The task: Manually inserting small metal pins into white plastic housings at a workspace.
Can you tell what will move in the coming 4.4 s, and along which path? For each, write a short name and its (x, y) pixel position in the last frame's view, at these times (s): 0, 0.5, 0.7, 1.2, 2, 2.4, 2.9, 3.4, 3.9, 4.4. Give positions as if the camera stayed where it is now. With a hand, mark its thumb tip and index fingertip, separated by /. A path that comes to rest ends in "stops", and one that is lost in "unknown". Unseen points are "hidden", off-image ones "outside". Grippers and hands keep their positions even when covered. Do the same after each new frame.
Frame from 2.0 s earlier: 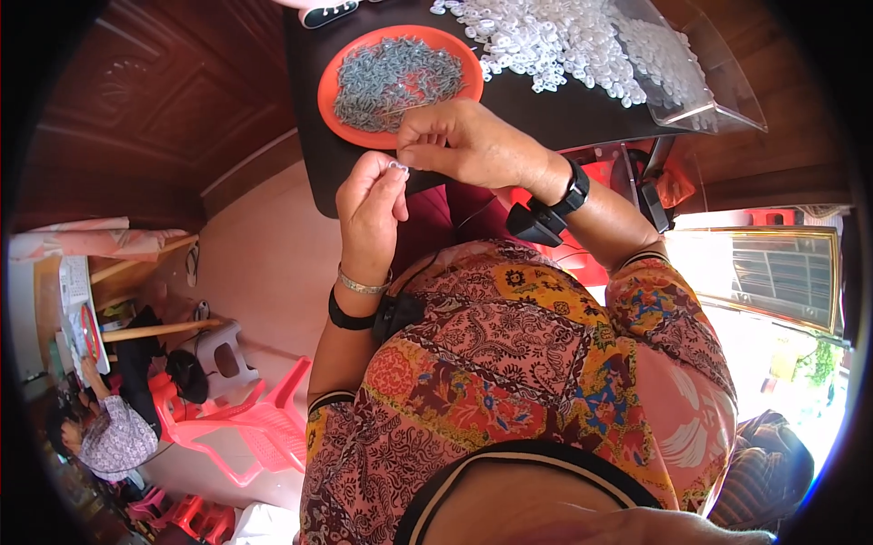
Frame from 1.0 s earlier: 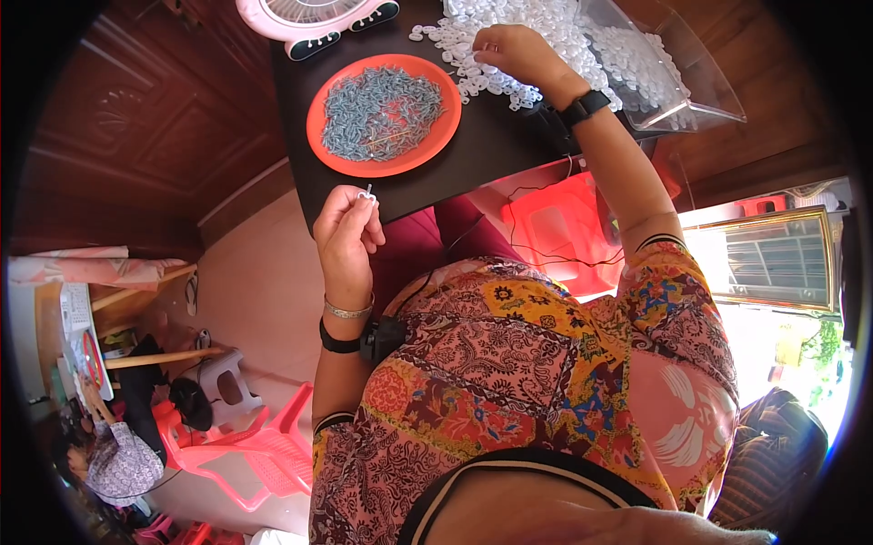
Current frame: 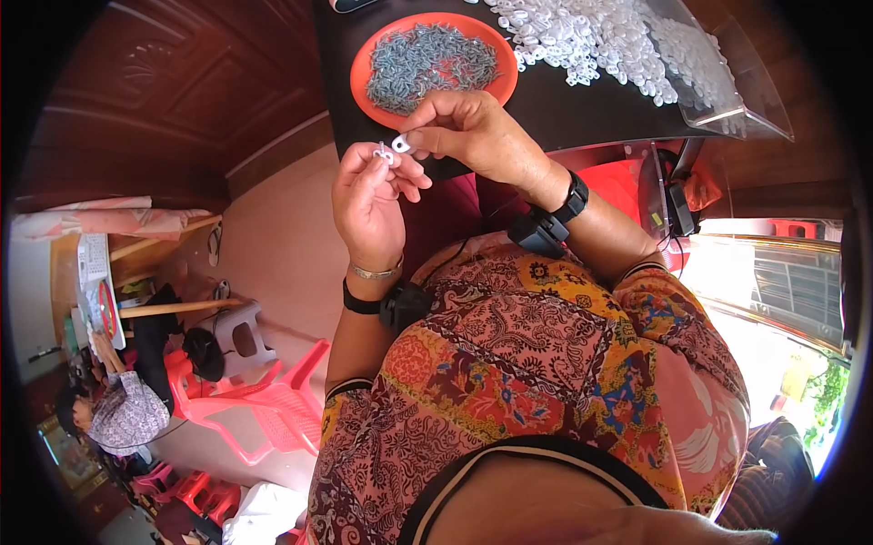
white plastic housing: (385, 155) (385, 156) (389, 158) (394, 158) (387, 157) (403, 157) (409, 161) (410, 161) (413, 165) (415, 165)
small metal pin: (382, 147) (382, 148) (388, 149) (392, 148) (386, 149) (403, 148) (411, 151) (409, 154) hidden hidden
white plastic housing cap: (401, 143) (401, 152) (410, 157) (415, 156) (415, 151) (414, 129) (412, 139) (408, 150) (414, 155) (416, 157)
left hand: (374, 158)/(393, 159) (372, 158)/(391, 162) (377, 159)/(394, 164) (380, 159)/(397, 165) (377, 160)/(394, 164) (394, 156)/(406, 166) (405, 157)/(411, 172) (404, 157)/(413, 170) (401, 153)/(416, 159) (396, 151)/(418, 166)
right hand: (414, 137)/(405, 136) (416, 159)/(401, 147) (425, 163)/(407, 151) (428, 164)/(412, 153) (424, 147)/(423, 148) (427, 128)/(417, 124) (425, 139)/(413, 132) (421, 156)/(413, 146) (426, 173)/(415, 154) (422, 174)/(413, 151)

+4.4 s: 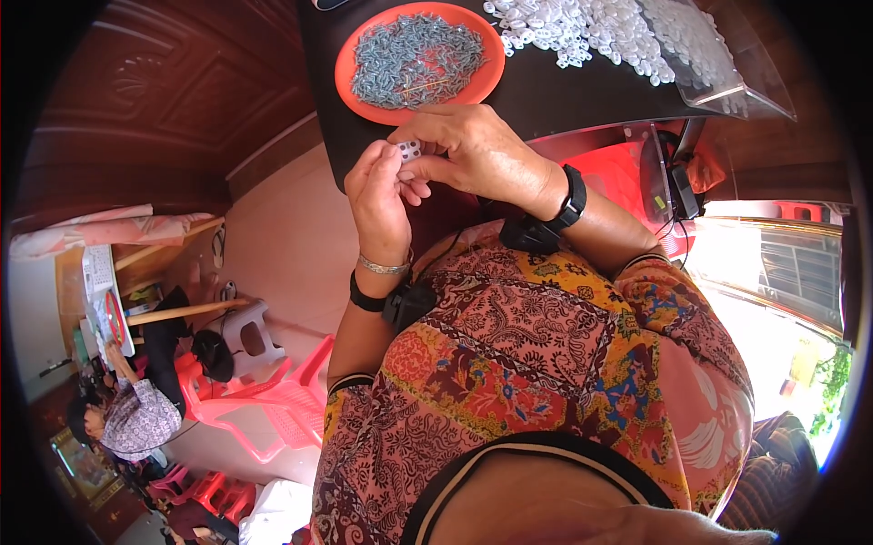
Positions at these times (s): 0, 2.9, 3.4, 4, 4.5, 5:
white plastic housing: hidden (555, 50) (513, 85) (442, 153) (429, 152) (424, 155)
right hand: (415, 165)/(404, 142) (556, 52)/(553, 47) (549, 28)/(547, 25) (462, 149)/(454, 143) (449, 162)/(436, 143) (455, 138)/(445, 125)

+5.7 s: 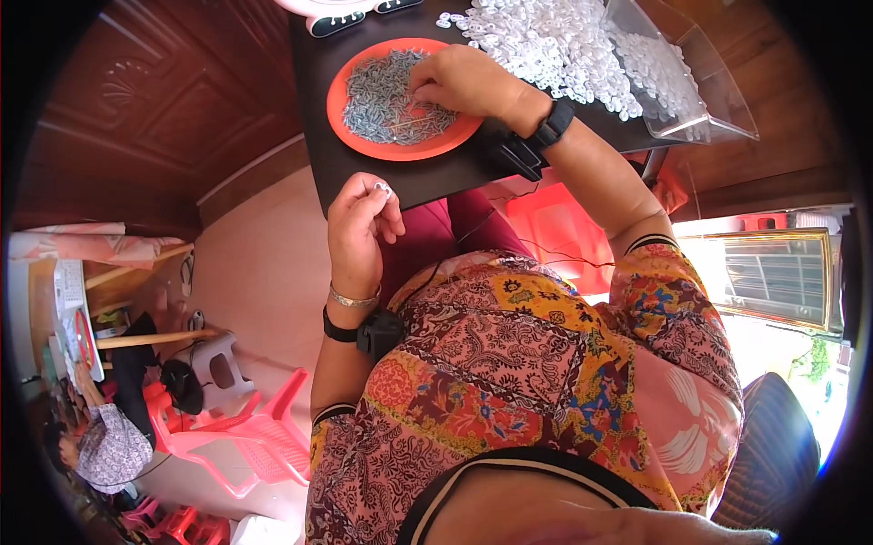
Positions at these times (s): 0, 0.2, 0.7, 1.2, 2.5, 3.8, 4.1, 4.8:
left hand: (375, 190)/(388, 199) (377, 189)/(390, 199) (380, 190)/(392, 199) (380, 187)/(391, 195) (387, 176)/(394, 190) (371, 182)/(381, 192) (375, 184)/(384, 194) (389, 181)/(395, 193)
right hand: (422, 97)/(422, 88) (425, 92)/(419, 86) (429, 95)/(428, 92) (420, 80)/(422, 75) (396, 161)/(394, 169) (502, 69)/(501, 68) (497, 64)/(496, 60) (414, 151)/(400, 150)

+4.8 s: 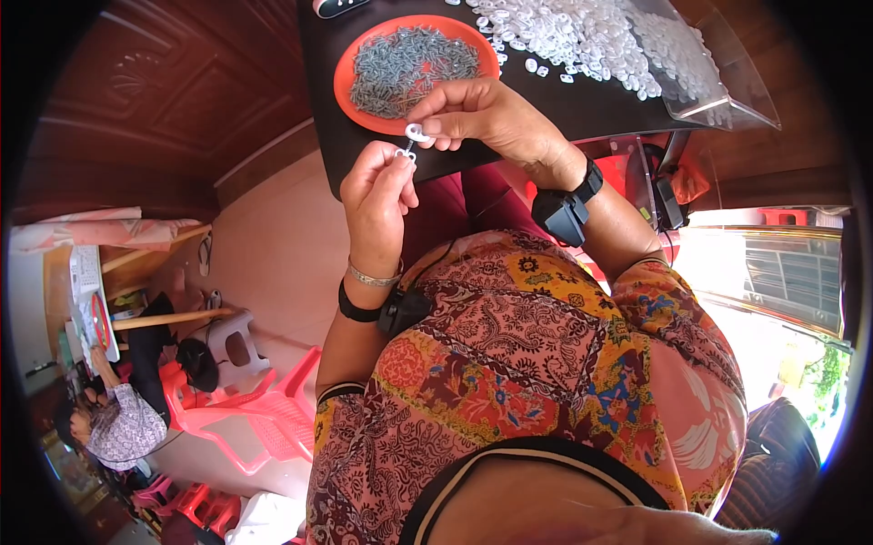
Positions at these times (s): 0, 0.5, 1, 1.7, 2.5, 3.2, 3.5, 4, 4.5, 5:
white plastic housing: (405, 155) (405, 157) (404, 157) (406, 159) (409, 165) (411, 173) (411, 173) (415, 174) (442, 131) hidden
white plastic housing cap: (416, 132) (411, 136) (408, 143) (408, 149) (406, 153) (411, 162) (412, 162) (416, 169) (442, 126) hidden
left hand: (402, 156)/(408, 168) (403, 158)/(407, 171) (403, 159)/(408, 173) (400, 159)/(412, 165) (402, 163)/(412, 175) (397, 156)/(411, 171) (393, 155)/(411, 171) (395, 159)/(410, 186) (380, 163)/(405, 178) (390, 162)/(409, 176)
right hand: (427, 125)/(413, 125) (421, 133)/(409, 128) (420, 143)/(405, 137) (421, 171)/(409, 144) (423, 158)/(409, 146) (418, 187)/(409, 156) (412, 186)/(406, 157) (416, 183)/(412, 165) (453, 132)/(447, 108) outside

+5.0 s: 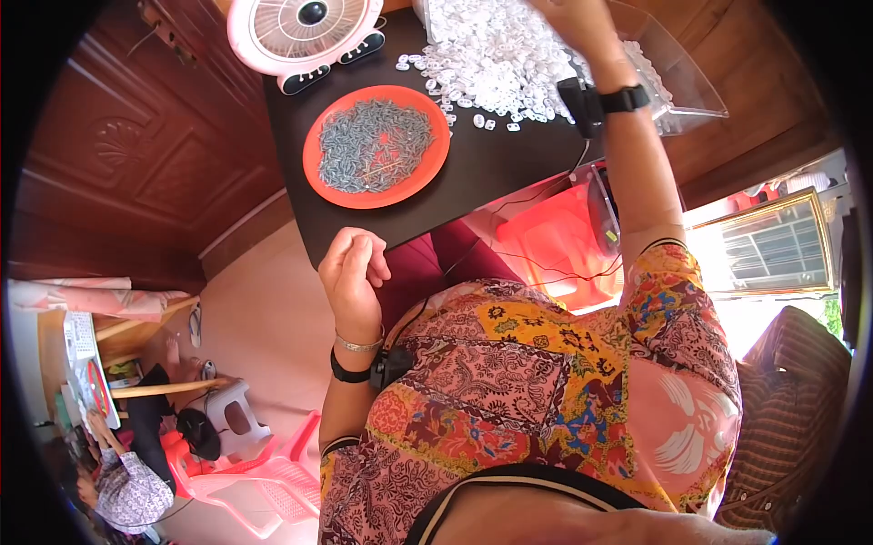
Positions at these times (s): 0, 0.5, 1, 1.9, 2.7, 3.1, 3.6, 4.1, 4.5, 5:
orange plate of metal pins: (375, 146) (375, 146) (375, 146) (353, 187) (362, 181) stops
white plastic housing: hidden hidden hidden (446, 139) (440, 147) (408, 183) (364, 238) (334, 253) (342, 248) (349, 237)
left hand: (360, 235)/(379, 246) (360, 235)/(378, 247) (349, 238)/(361, 237) (270, 244)/(293, 231) (281, 254)/(295, 242) (356, 211)/(391, 225) (362, 238)/(376, 246) (330, 251)/(341, 264) (338, 250)/(349, 261) (347, 243)/(356, 252)
right hand: outside (407, 66)/(401, 57) (454, 87)/(444, 85) (455, 146)/(452, 137) (443, 145)/(433, 137) (392, 216)/(379, 209) (384, 243)/(378, 234) (392, 187)/(390, 178) (387, 186)/(386, 182) (375, 192)/(365, 188)

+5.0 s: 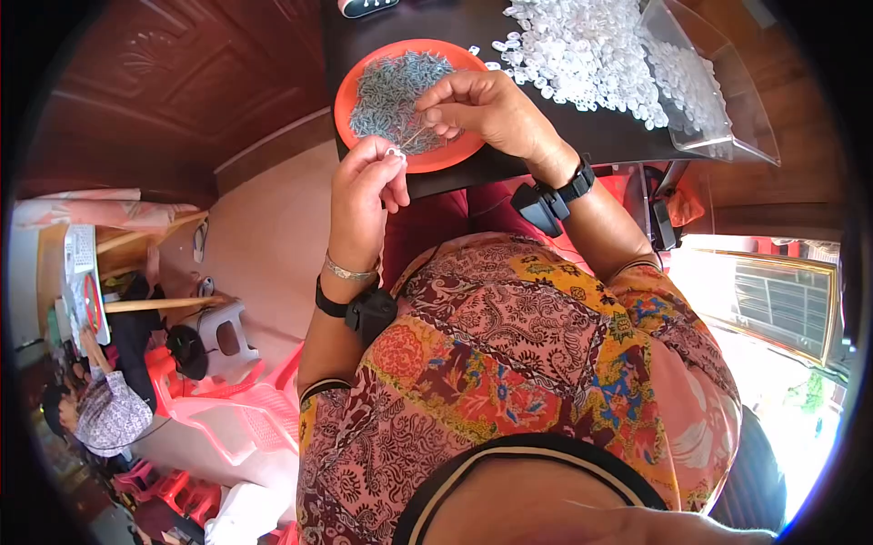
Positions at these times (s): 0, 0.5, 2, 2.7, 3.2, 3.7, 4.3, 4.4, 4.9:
white plastic housing: (397, 153) (414, 135) (393, 143) (399, 148) (418, 128) (404, 141) stops
small metal pin: (419, 114) (420, 126) (396, 134) (402, 138) (417, 121) (406, 131) (409, 134) (408, 135) hidden
white plastic housing cap: hidden hidden hidden hidden (419, 113) (416, 115) (411, 124) (409, 127) (414, 131)
left hand: (393, 158)/(401, 170) (413, 135)/(419, 147) (386, 144)/(397, 152) (396, 147)/(403, 156) (408, 126)/(423, 131) (398, 139)/(404, 154) (404, 142)/(407, 157) (404, 142)/(408, 157) (403, 138)/(416, 146)
right hand: (432, 114)/(421, 108) (427, 114)/(426, 122) (508, 27)/(507, 22) (497, 42)/(498, 34) (430, 108)/(425, 107) (430, 109)/(422, 109) (425, 126)/(417, 118) (424, 129)/(417, 120) (422, 152)/(421, 135)

